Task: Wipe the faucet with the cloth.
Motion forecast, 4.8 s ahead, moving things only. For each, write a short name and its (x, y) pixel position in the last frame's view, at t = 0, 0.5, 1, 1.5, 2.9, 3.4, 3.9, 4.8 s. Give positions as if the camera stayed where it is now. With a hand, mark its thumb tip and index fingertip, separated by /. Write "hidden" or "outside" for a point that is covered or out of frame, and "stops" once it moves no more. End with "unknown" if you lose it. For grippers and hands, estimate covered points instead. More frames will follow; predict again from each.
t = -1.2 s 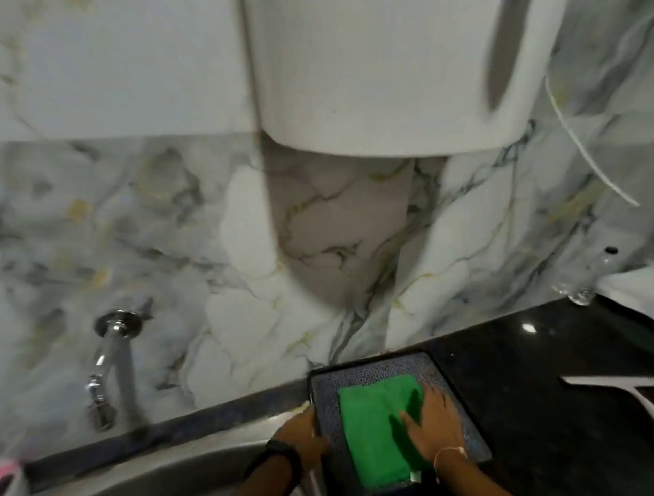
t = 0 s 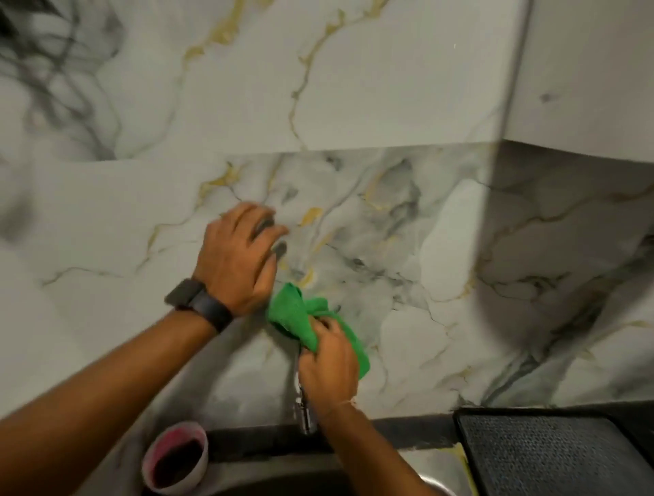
green cloth: (312, 323) (271, 362) (310, 336) (299, 329) (305, 398) (285, 381) (281, 380) (281, 364)
left hand: (271, 255)/(280, 233) (236, 217)/(250, 178) (237, 227)/(253, 190) (232, 226)/(247, 189) (239, 229)/(254, 190) (231, 232)/(247, 194) (238, 230)/(253, 191) (234, 216)/(250, 177)
right hand: (311, 350)/(305, 315) (293, 339)/(269, 342) (287, 340)/(287, 335) (256, 350)/(272, 339) (313, 379)/(297, 380) (259, 434)/(262, 425) (263, 402)/(281, 360) (299, 332)/(262, 345)

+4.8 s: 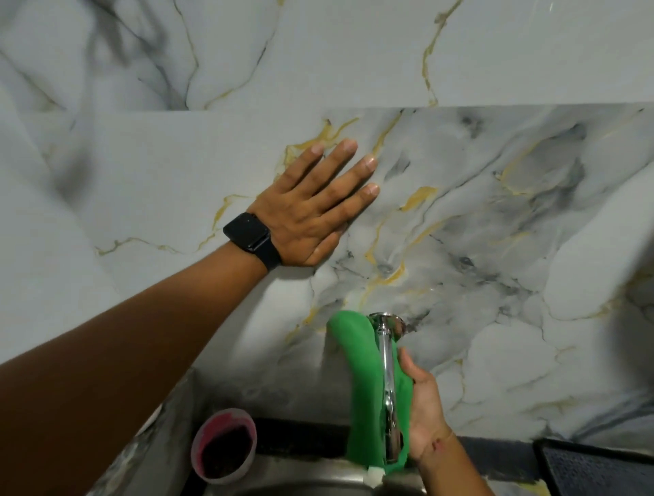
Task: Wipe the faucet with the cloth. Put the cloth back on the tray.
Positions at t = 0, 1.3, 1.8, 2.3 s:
green cloth: (370, 397) (341, 392) outside outside
left hand: (344, 218)/(374, 171) (319, 239)/(344, 195) unknown
right hand: (395, 362)/(352, 373) (318, 432)/(325, 403) unknown

